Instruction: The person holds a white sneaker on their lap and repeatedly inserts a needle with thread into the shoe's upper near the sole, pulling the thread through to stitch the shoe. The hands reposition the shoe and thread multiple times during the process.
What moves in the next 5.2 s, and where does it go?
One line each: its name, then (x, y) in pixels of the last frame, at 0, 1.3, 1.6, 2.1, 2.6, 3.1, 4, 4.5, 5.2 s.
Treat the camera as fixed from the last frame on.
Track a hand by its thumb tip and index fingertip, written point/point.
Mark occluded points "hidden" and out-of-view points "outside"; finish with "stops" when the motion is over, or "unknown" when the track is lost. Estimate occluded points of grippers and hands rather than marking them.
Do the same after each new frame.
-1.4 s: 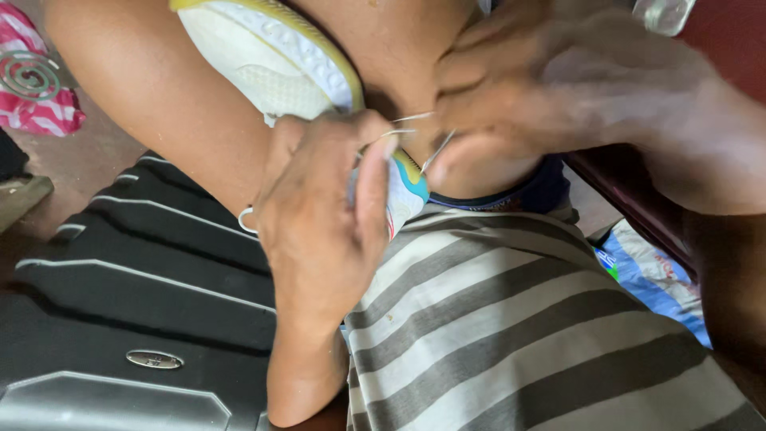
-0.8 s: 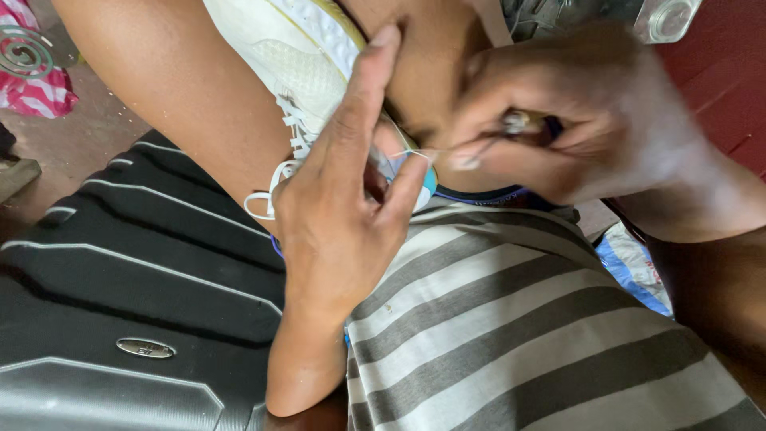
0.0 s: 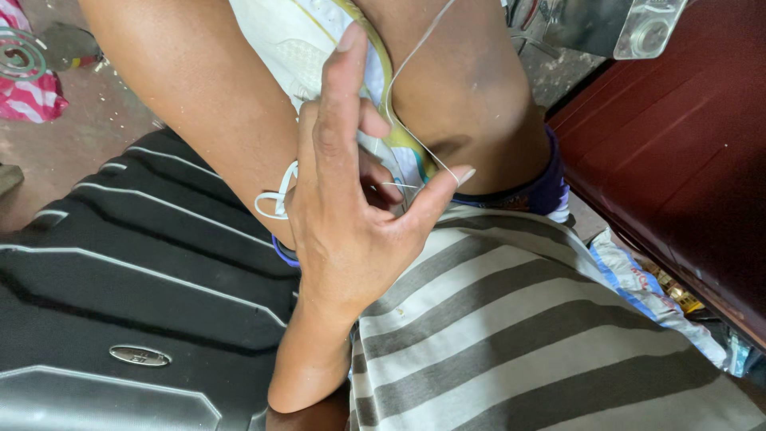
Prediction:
white sneaker: (317, 81) (346, 156) (357, 136) (358, 127) (351, 117) (350, 118) (350, 108) (343, 112) (341, 120)
brass-handled stitching awl: hidden (459, 95) (459, 85) (455, 66) (492, 122) (465, 101) (412, 108) (518, 62) (406, 89)
white thread: (393, 90) (404, 115) (423, 77) (400, 78) (397, 85) (375, 110) (424, 5) (412, 56) (468, 22)
left hand: (462, 173)/(340, 53) (324, 256)/(327, 277) (307, 292)/(317, 322) (346, 248)/(345, 218) (344, 204)/(350, 207) (347, 219)/(339, 203) (358, 231)/(356, 208) (395, 222)/(386, 180) (378, 225)/(368, 170)
right hand: (431, 124)/(435, 99) (419, 193)/(409, 45) (402, 158)/(419, 50) (401, 144)/(432, 65) (453, 166)/(428, 13) (426, 124)/(454, 108) (352, 104)/(384, 109) (513, 33)/(482, 18) (439, 97)/(421, 78)

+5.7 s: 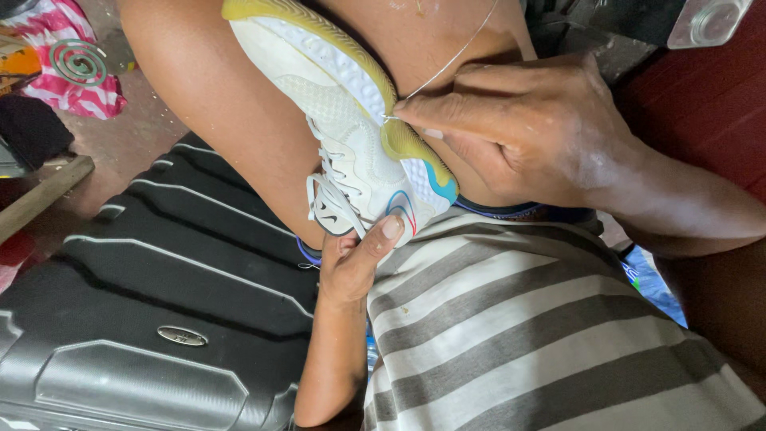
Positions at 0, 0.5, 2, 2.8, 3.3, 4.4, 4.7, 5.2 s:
white sneaker: (353, 129) (356, 128) (362, 125) (370, 152) (392, 146) (373, 126) (367, 128) (366, 125)
brass-handled stitching awl: (395, 117) hidden (403, 115) (496, 94) (563, 32) (514, 73) (507, 80) (496, 90)
white thread: (452, 60) (452, 60) (452, 60) hidden hidden (400, 129) (422, 110) (457, 62)
left hand: (394, 228)/(380, 178) (411, 226)/(398, 182) (407, 203)/(402, 184) (302, 277)/(312, 274) (308, 272)/(295, 268) (376, 213)/(386, 219) (382, 213)/(399, 214) (398, 195)/(389, 176)
right hand: (427, 130)/(414, 107) (432, 141)/(419, 112) (423, 123)/(433, 112) (420, 128)/(440, 122) (462, 92)/(466, 87) (435, 133)/(426, 120) (390, 247)/(377, 172) (329, 302)/(320, 280)

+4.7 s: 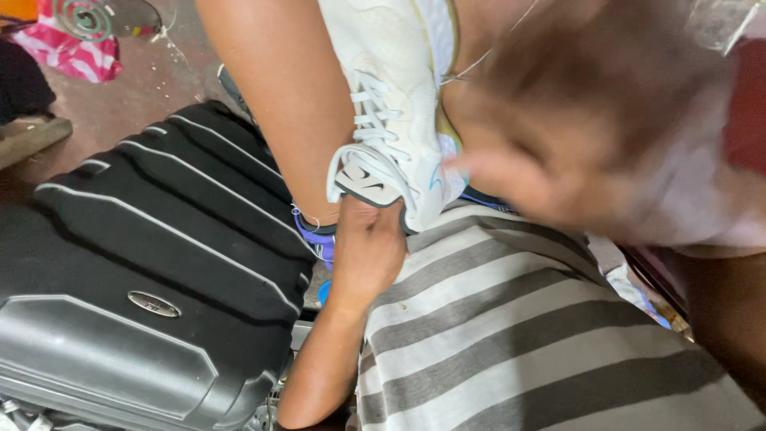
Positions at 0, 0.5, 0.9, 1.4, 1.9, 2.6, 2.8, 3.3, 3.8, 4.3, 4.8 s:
white sneaker: (401, 96) (400, 92) (397, 98) (393, 93) (386, 106) (388, 107) (389, 107) (381, 105) (376, 105) (377, 110) (394, 94)
brass-handled stitching awl: (530, 80) (519, 88) (486, 84) (444, 79) (444, 85) (436, 84) (435, 82) (430, 82) (460, 70) (489, 59) (525, 78)
white thread: (479, 60) (501, 41) (526, 16) (477, 51) (437, 87) (432, 83) (431, 80) (428, 79) (446, 66) (468, 52) (463, 72)
left hand: (400, 182)/(416, 188) (409, 178)/(402, 160) (388, 178)/(393, 172) (387, 169)/(390, 135) (387, 177)/(387, 145) (380, 162)/(376, 126) (381, 157)/(378, 122) (385, 177)/(383, 158) (375, 191)/(367, 168) (374, 200)/(369, 180) (289, 190)/(270, 184)
right hand: (433, 181)/(442, 93) (341, 255)/(337, 229) (432, 182)/(440, 90) (498, 84)/(484, 65) (502, 67)/(488, 65) (506, 68)/(502, 66) (495, 71)/(494, 70) (494, 74)/(494, 70) (444, 75)/(484, 69) (499, 91)/(546, 54) (509, 96)/(571, 66)

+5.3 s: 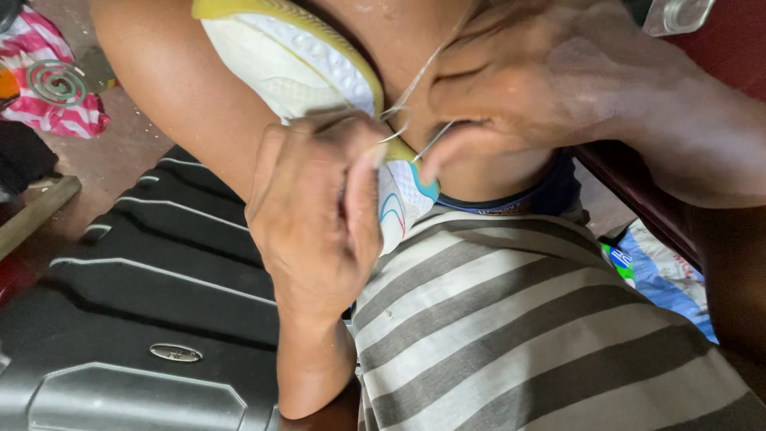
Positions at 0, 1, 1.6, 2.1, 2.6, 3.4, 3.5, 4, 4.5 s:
white sneaker: (329, 102) (348, 121) (347, 129) (353, 139) (351, 154) (352, 154) (343, 156) (342, 150) (348, 135)
brass-handled stitching awl: (440, 134) hidden hidden (548, 52) (448, 80) (453, 86) (438, 87) (439, 71) (449, 123)
white thread: (409, 90) (419, 87) (403, 94) (463, 80) (423, 64) (430, 66) (423, 60) (403, 71) (391, 119)
left hand: (371, 134)/(368, 136) (444, 175)/(301, 80) (442, 175)/(295, 84) (279, 266)/(229, 249) (347, 251)/(349, 272) (325, 284)/(338, 309) (331, 277)/(342, 303) (337, 255)/(327, 237) (343, 214)/(355, 237)
right hand: (438, 176)/(456, 108) (405, 142)/(413, 123) (462, 120)/(453, 97) (525, 63)/(494, 34) (400, 150)/(444, 106) (391, 142)/(445, 86) (385, 138)/(446, 103) (384, 131)/(450, 104) (412, 176)/(399, 22)

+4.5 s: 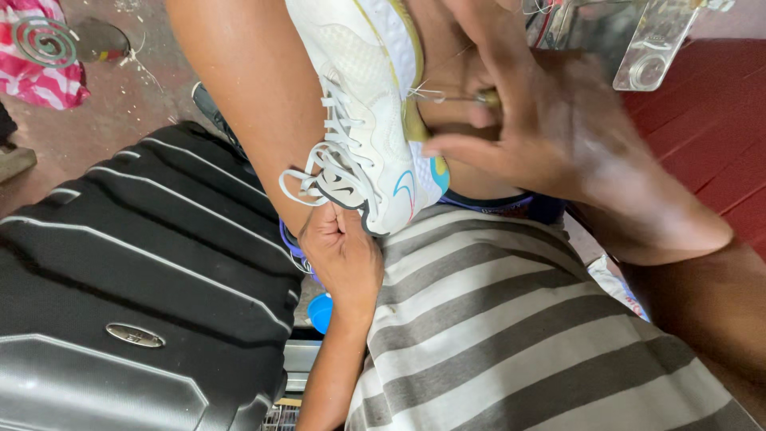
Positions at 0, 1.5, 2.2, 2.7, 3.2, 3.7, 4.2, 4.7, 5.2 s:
white sneaker: (377, 105) (379, 101) (420, 93) (409, 92) (397, 90) (398, 96) (394, 94) (399, 91) (399, 88)
brass-handled stitching awl: (481, 98) hidden (514, 44) (487, 55) (465, 55) (492, 51) (495, 54) (517, 35) (473, 91)
white thread: (425, 92) (444, 68) (452, 70) hidden hidden hidden hidden (454, 46) (480, 35)
left hand: (349, 193)/(357, 219) (306, 228)/(316, 225) (408, 83)/(372, 65) (399, 74)/(369, 65) (411, 80)/(366, 66) (403, 71)/(362, 62) (388, 83)/(342, 49) (391, 80)/outside (316, 146)/(298, 150)
right hand: (434, 151)/outside (484, 32)/(478, 51) (472, 32)/outside (429, 66)/outside (436, 59)/(454, 1) (444, 61)/outside (442, 54)/(447, 6) (503, 45)/(488, 16) (489, 100)/(476, 74)

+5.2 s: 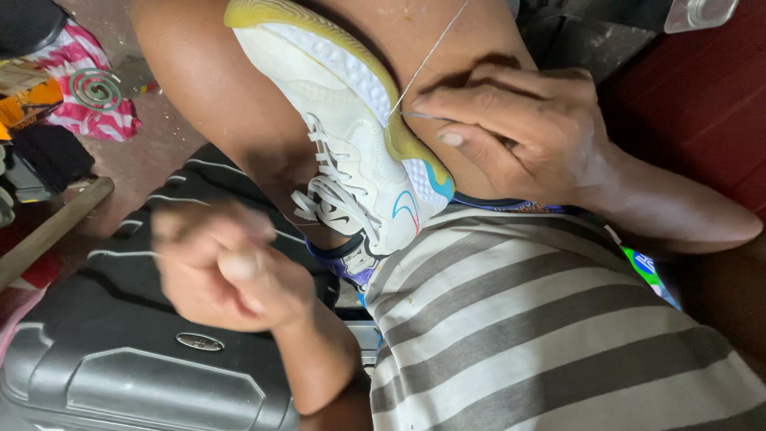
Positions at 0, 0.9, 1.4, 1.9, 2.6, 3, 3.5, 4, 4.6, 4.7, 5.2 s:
white sneaker: (357, 129) (350, 127) (354, 127) (358, 128) (359, 127) (363, 123) (369, 118) (368, 125) (362, 126) stops
brass-handled stitching awl: (437, 117) (416, 126) (403, 131) (402, 114) (395, 118) (401, 110) (409, 102) (493, 62) (391, 113) (391, 109) hidden
left hand: (267, 229)/(265, 214) (385, 272)/(390, 260) (383, 260)/(361, 171) (361, 210)/(356, 150) (379, 219)/(378, 160) (391, 219)/(379, 157) (376, 206)/(380, 168) (373, 193)/(379, 157) (381, 204)/(377, 153) (389, 201)/(381, 152) (395, 189)/(394, 152)
right hand: (457, 123)/(436, 102) (343, 263)/(358, 232) (430, 140)/(411, 122) (432, 116)/(416, 106) (432, 132)/(417, 110) (430, 138)/(432, 113) (429, 96)/(409, 91) (419, 100)/(405, 99) (419, 117)/(418, 101) (426, 114)/(429, 104) (397, 115)/(413, 96)

